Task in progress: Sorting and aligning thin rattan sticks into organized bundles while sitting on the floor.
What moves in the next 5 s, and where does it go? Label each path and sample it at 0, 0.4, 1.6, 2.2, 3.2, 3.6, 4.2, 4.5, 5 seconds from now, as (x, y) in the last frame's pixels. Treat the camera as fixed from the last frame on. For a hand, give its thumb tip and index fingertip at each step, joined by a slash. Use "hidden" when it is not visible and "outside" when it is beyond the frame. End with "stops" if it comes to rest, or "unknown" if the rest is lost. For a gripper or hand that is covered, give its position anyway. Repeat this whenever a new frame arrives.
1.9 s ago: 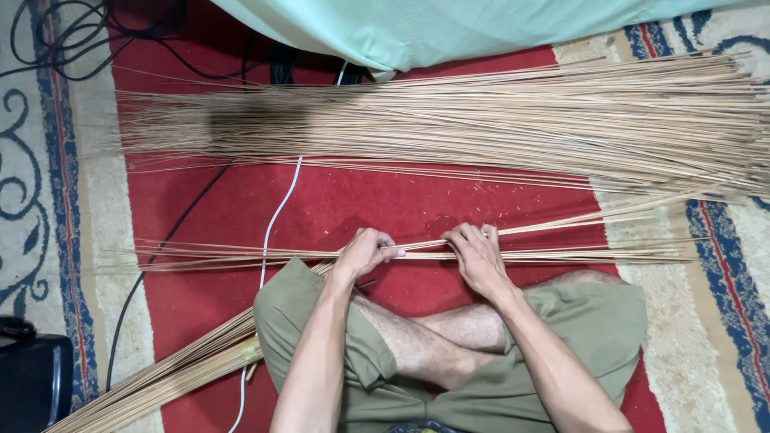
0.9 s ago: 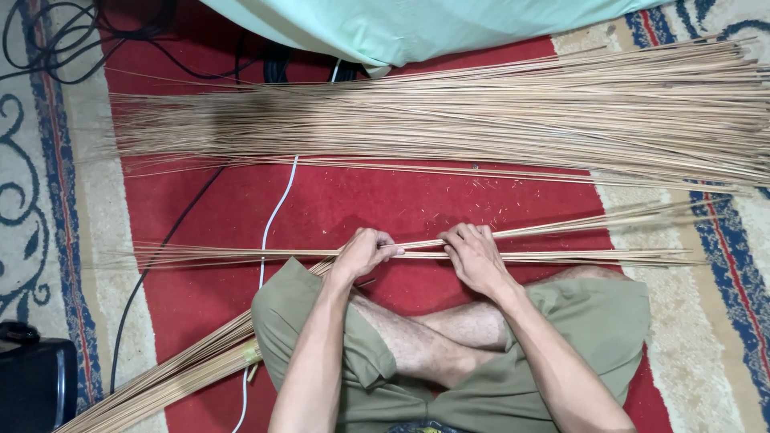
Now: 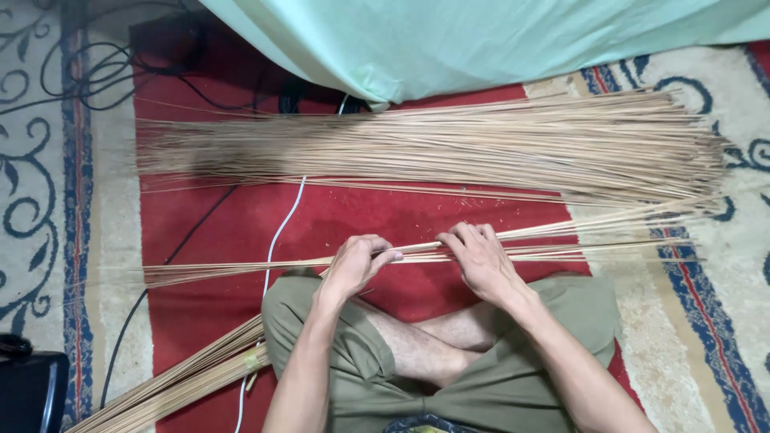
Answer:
small loose bundle of rattan sticks: (415, 253) (423, 316) (418, 338) stops
left hand: (397, 258)/(395, 258) (397, 337)/(392, 336) (396, 361)/(388, 357) (397, 360)/(390, 355) (399, 365)/(392, 356) (398, 363)/(391, 355) (398, 363)/(392, 355) (398, 361)/(390, 354) (403, 367)/(391, 357)
right hand: (454, 254)/(441, 243) (459, 338)/(455, 326) (452, 358)/(438, 344) (453, 360)/(436, 334) (449, 362)/(441, 348) (444, 369)/(437, 353) (449, 360)/(430, 347) (440, 374)/(437, 357) (440, 363)/(435, 353)

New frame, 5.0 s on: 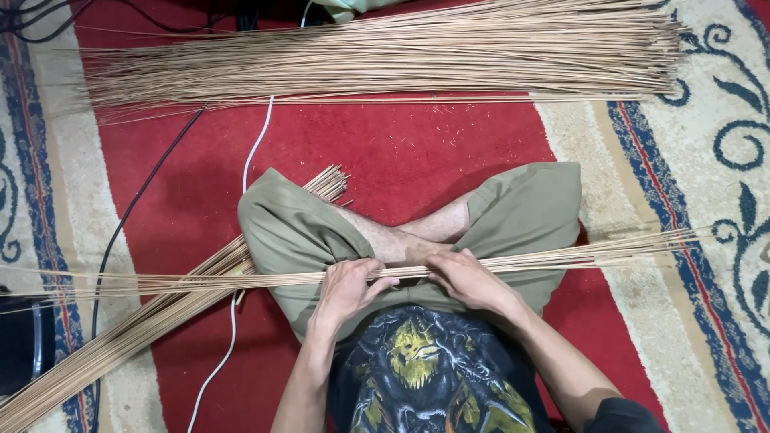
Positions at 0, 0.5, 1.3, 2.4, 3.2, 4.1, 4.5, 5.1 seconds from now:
large pile of rattan sticks: (392, 57) (392, 57) (392, 57) (406, 79) (410, 101) (405, 117) stops
left hand: (395, 282)/(383, 276) (403, 281)/(384, 260) (381, 140)/(372, 110) (363, 130)/(365, 68) (359, 154)/(365, 105) (373, 192)/(361, 147) (388, 171)/(370, 149) (386, 157)/(371, 140)
right hand: (429, 277)/(424, 271) (432, 280)/(432, 260) (466, 133)/(478, 106) (462, 118)/(460, 51) (458, 155)/(465, 104) (442, 185)/(461, 150) (422, 171)/(441, 135) (424, 161)/(441, 131)

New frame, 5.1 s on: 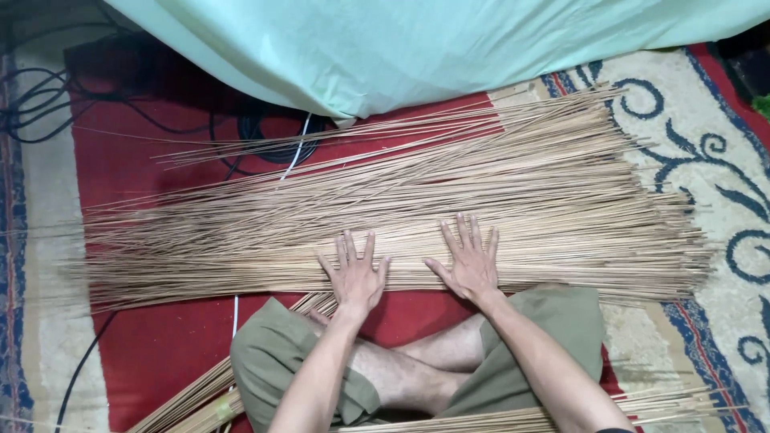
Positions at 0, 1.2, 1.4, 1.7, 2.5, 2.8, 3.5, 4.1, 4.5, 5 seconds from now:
left hand: (386, 258)/(370, 236) (392, 248)/(374, 219) (390, 218)/(375, 193) (389, 200)/(378, 176) (406, 257)/(384, 224) (403, 236)/(388, 206) (407, 242)/(388, 205) (402, 259)/(379, 225) (401, 259)/(378, 227) (371, 260)/(373, 262)
right hand: (426, 261)/(442, 227) (419, 247)/(442, 209) (415, 221)/(438, 189) (416, 205)/(438, 170) (428, 254)/(449, 219) (423, 237)/(442, 203) (420, 235)/(441, 202) (423, 261)/(445, 223) (427, 261)/(442, 231) (449, 251)/(453, 251)

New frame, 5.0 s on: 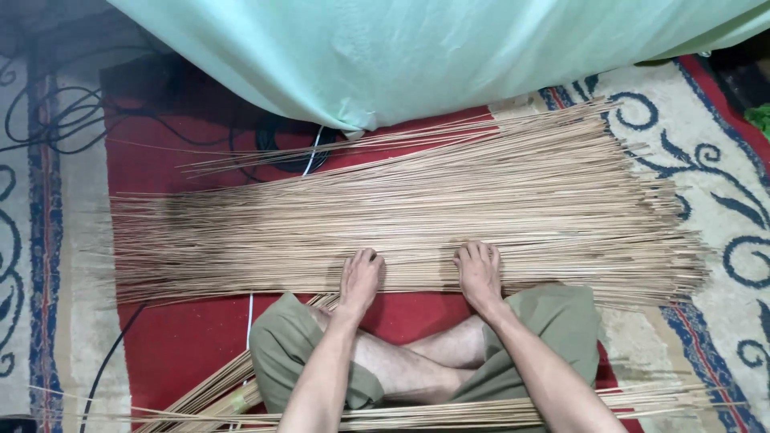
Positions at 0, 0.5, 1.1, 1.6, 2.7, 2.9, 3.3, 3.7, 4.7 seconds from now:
left hand: (379, 267)/(381, 269) (365, 330)/(362, 321) (376, 432)/(370, 421) (372, 371)/(364, 363) (370, 291)/(370, 275) (365, 284)/(363, 278) (368, 326)/(368, 312) (366, 408)/(363, 399) (379, 292)/(377, 281)
right hand: (453, 258)/(457, 258) (484, 324)/(482, 318) (549, 417)/(546, 405) (497, 365)/(501, 356) (473, 274)/(475, 273) (476, 272)/(476, 272) (514, 310)/(509, 304) (514, 391)/(508, 383) (487, 282)/(487, 278)

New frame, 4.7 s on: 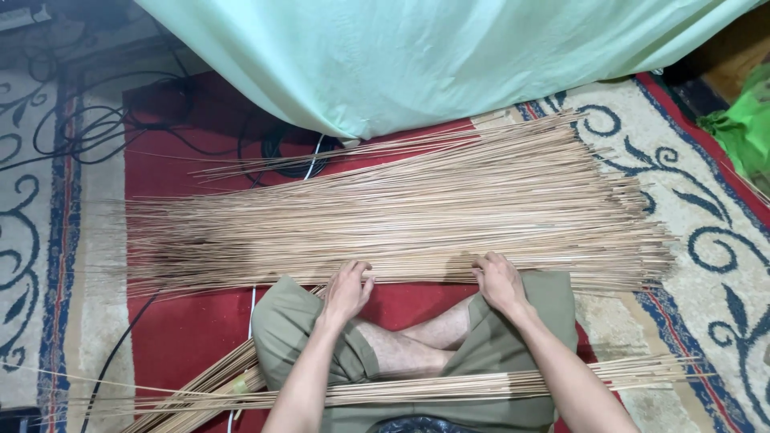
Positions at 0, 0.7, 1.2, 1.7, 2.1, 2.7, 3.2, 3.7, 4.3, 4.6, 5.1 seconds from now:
small loose bundle of rattan sticks: (403, 390) (403, 390) (403, 390) (403, 390) (403, 390) (405, 398) (405, 402) (398, 404) stops
single thin rattan stick: hidden hidden hidden (407, 272) (401, 355) hidden hidden hidden hidden hidden hidden
single thin rattan stick: hidden hidden hidden hidden hidden hidden hidden hidden hidden (402, 277) (400, 349)
left hand: (372, 279)/(370, 269) (372, 278)/(372, 266) (363, 273)/(368, 266) (372, 276)/(370, 273) (362, 367)/(361, 358) (367, 395)/(360, 387) (361, 393)/(355, 392) (373, 298)/(370, 289) (374, 293)/(372, 285) (374, 285)/(374, 284) (347, 362)/(346, 350)
right hand: (474, 272)/(474, 269) (471, 263)/(471, 264) (472, 260)/(473, 262) (498, 273)/(495, 269) (511, 352)/(509, 343) (489, 409)/(504, 377) (484, 409)/(494, 382) (468, 291)/(471, 285) (463, 283)/(462, 282) (473, 281)/(471, 279) (548, 354)/(546, 343)

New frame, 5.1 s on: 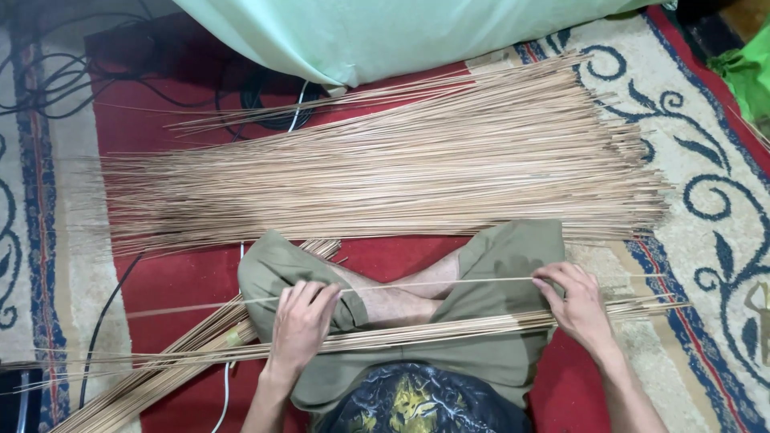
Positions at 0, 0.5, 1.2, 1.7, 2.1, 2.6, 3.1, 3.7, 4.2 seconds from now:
single thin rattan stick: hidden hidden hidden hidden (392, 225) (393, 321) hidden hidden hidden
left hand: (338, 297)/(337, 285) (334, 347)/(333, 336) (367, 244)/(367, 239) (367, 237)/(368, 232) (365, 233)/(366, 228) (358, 330)/(356, 324) (365, 342)/(360, 333) (371, 325)/(361, 311) (366, 245)/(363, 232)
right hand: (536, 286)/(534, 276) (532, 327)/(530, 317) (455, 238)/(455, 234) (454, 229)/(456, 229) (466, 224)/(466, 220) (497, 317)/(497, 311) (481, 329)/(490, 321) (471, 310)/(480, 300) (456, 230)/(455, 227)

